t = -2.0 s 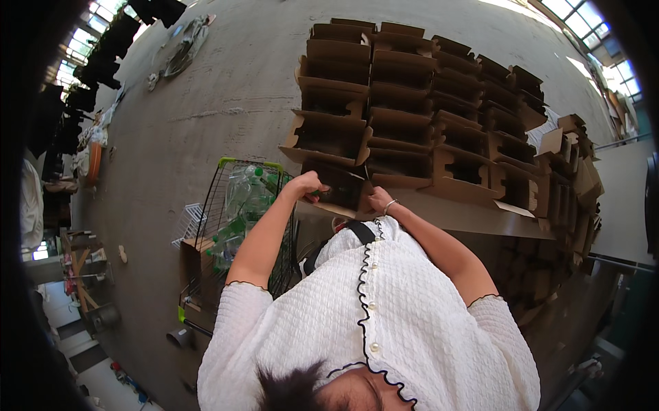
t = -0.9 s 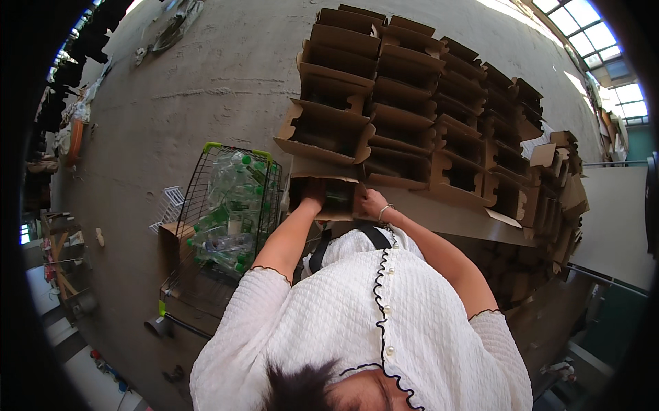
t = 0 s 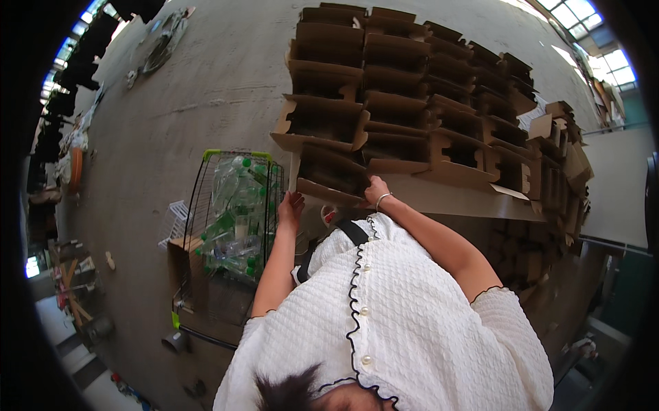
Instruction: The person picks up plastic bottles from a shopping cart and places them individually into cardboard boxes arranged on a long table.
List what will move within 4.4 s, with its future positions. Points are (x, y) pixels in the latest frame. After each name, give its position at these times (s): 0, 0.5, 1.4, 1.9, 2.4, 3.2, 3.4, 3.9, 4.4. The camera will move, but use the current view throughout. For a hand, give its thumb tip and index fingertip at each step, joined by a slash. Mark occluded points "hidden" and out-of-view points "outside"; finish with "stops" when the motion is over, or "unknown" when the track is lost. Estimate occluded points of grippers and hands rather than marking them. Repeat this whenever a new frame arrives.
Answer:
open brown cardboard box: (332, 175) (337, 191) (495, 182) (538, 177) (550, 120) (507, 114) (508, 111) (517, 113) (517, 115)
clear plastic bottle with green cap: (335, 192) (334, 192) (488, 181) (527, 174) (538, 119) hidden hidden hidden hidden
left hand: (286, 192)/(296, 192) (300, 182)/(316, 183) (470, 163)/(472, 167) (509, 145)/(511, 153) (518, 105)/(520, 106) (530, 139)/(531, 143) (534, 167)/(534, 168) (531, 160)/(531, 159) (524, 182)/(523, 179)
right hand: (366, 188)/(365, 181) (375, 207)/(369, 190) (525, 203)/(525, 190) (543, 207)/(535, 201) (555, 135)/(552, 128) (511, 122)/(507, 121) (512, 121)/(508, 120) (520, 121)/(516, 120) (545, 127)/(547, 127)

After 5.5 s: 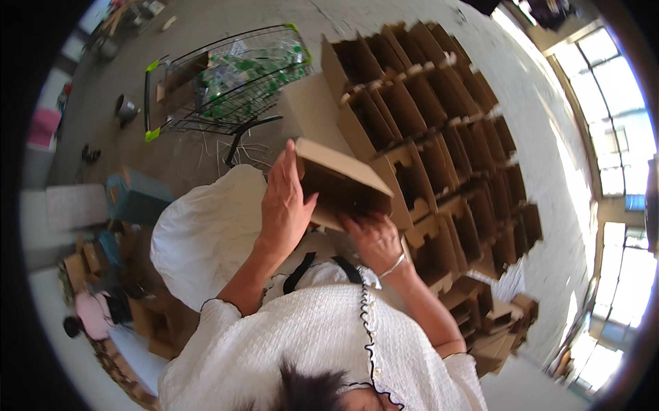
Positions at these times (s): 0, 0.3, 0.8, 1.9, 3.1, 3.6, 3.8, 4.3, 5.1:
open brown cardboard box: (340, 187) (310, 182) (349, 185) (313, 102) (325, 125) (324, 115) (329, 120) (313, 105) (316, 107)
clear plastic bottle with green cap: hidden hidden hidden hidden (287, 44) (272, 15) (302, 47) (318, 109) hidden
left hand: (315, 191)/(296, 143) (263, 183)/(262, 188) (306, 183)/(310, 187) (287, 70)/(291, 74) (287, 49)/(293, 38) (275, 26)/(280, 6) (300, 57)/(316, 37) (306, 108)/(320, 106) (288, 71)/(291, 73)
right hand: (360, 232)/(346, 216) (336, 219)/(325, 208) (391, 191)/(408, 182) (328, 127)/(333, 129) (330, 133)/(330, 144) (326, 133)/(326, 145) (322, 133)/(324, 146) (319, 129)/(322, 140) (325, 127)/(327, 134)

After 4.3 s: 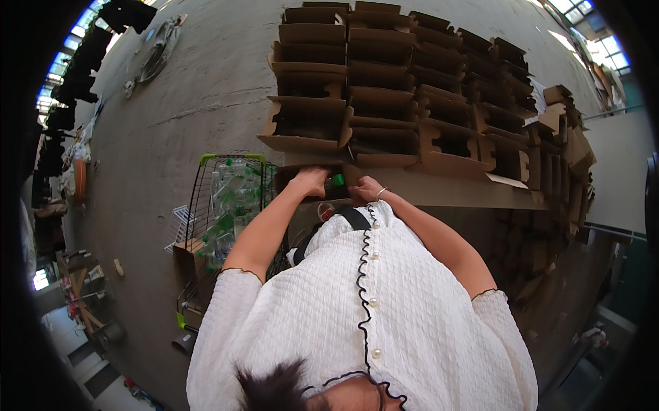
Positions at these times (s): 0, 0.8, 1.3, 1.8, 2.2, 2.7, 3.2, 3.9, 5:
open brown cardboard box: (317, 182) (318, 180) (330, 178) (332, 188) (310, 204) (407, 191) (507, 197) (562, 184) (547, 84)
clear plastic bottle with green cap: (327, 181) hidden hidden (327, 193) (312, 203) (419, 197) (507, 193) (552, 183) hidden
left hand: (321, 193)/(324, 177) (263, 189)/(267, 187) (288, 171)/(297, 170) (284, 188)/(298, 184) (277, 195)/(294, 189) (381, 199)/(391, 194) (498, 157)/(499, 168) (532, 158)/(539, 166) (530, 77)/(530, 81)
right hand: (349, 189)/(357, 191) (350, 184)/(354, 184) (363, 186)/(367, 187) (364, 189)/(369, 188) (367, 190)/(376, 194) (480, 168)/(464, 143) (530, 202)/(518, 194) (576, 197)/(563, 191) (559, 92)/(558, 92)

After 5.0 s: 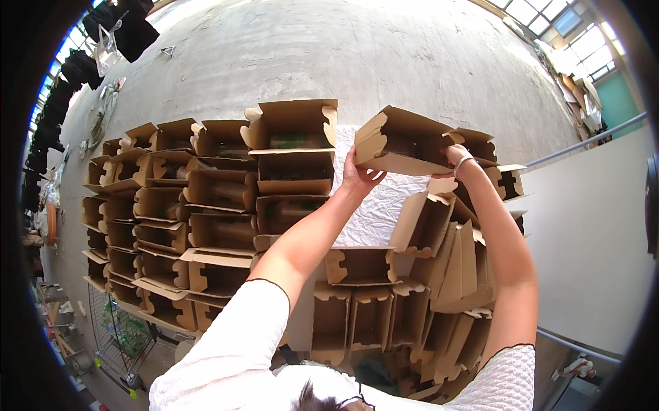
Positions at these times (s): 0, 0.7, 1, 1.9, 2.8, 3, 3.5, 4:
open brown cardboard box: (407, 142) (383, 134) (375, 139) stops
open brown cardboard box: (361, 267) (361, 267) (361, 267) (361, 267) (361, 267) (361, 267) (365, 256) (244, 338)
left hand: (353, 146)/(368, 149) (254, 368)/(258, 371) (273, 346)/(278, 338) (235, 326)/(241, 320) (192, 317)/(207, 312) (193, 316)/(204, 312) (193, 334)/(198, 333) (219, 376)/(201, 342)
right hand: (442, 149)/(441, 148) (411, 130)/(408, 140) (320, 239)/(322, 235) (281, 224)/(273, 231) (279, 284)/(279, 287) (282, 282)/(280, 283) (374, 278)/(372, 272) (273, 386)/(263, 380)

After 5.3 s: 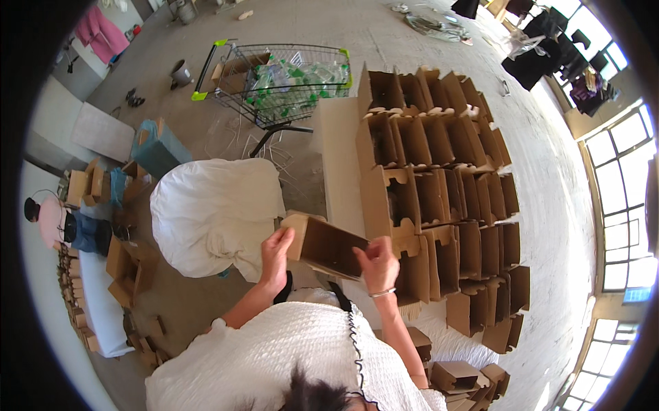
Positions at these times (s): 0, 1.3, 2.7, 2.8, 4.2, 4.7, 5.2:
open brown cardboard box: (327, 247) (328, 171) (353, 148) (354, 151) (344, 132) (345, 111) (339, 123)
clear plastic bottle with green cap: hidden hidden hidden hidden (281, 76) (337, 84) (338, 118)
left hand: (291, 231)/(297, 234) (263, 151)/(265, 151) (276, 82)/(272, 86) (270, 80)/(264, 82) (271, 81)/(274, 81) (329, 83)/(352, 76) (322, 110)/(344, 115)
right hand: (355, 250)/(371, 248) (346, 200)/(343, 199) (343, 161)/(340, 170) (345, 166)/(342, 173) (336, 148)/(334, 152) stops

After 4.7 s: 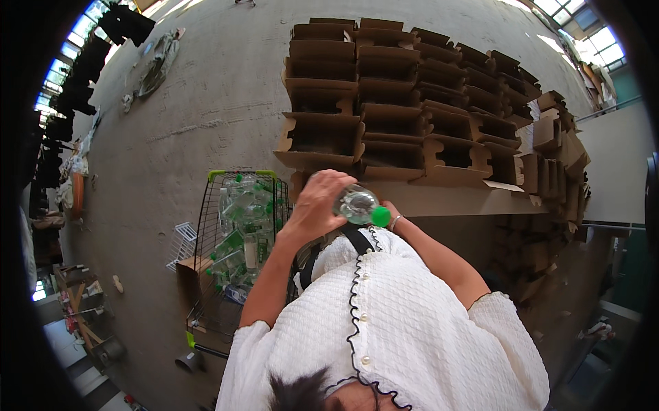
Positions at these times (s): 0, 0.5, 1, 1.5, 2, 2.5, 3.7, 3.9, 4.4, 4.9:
open brown cardboard box: (307, 187) (325, 196) (325, 207) (332, 203) (321, 208) (321, 211) (328, 208) (329, 211) (383, 223) (487, 208)
clear plastic bottle with green cap: (356, 204) (347, 200) (331, 207) (336, 205) (333, 212) hidden (329, 210) (329, 214) (385, 219) hidden
left hand: (346, 213)/(350, 183) (339, 219)/(338, 192) (333, 219)/(325, 208) (325, 221)/(318, 205) (335, 218)/(340, 194) (332, 215)/(335, 208) (301, 209)/(306, 203) (315, 207)/(315, 197) (328, 216)/(340, 218) (445, 165)/(451, 175)
right hand: (365, 207)/(366, 209) (361, 206)/(360, 206) (356, 208)/(358, 207) (357, 206)/(362, 204) (361, 211)/(363, 208) (364, 211)/(367, 212) (370, 211)/(366, 199) (373, 214)/(367, 197) (439, 209)/(434, 184) (515, 218)/(517, 198)

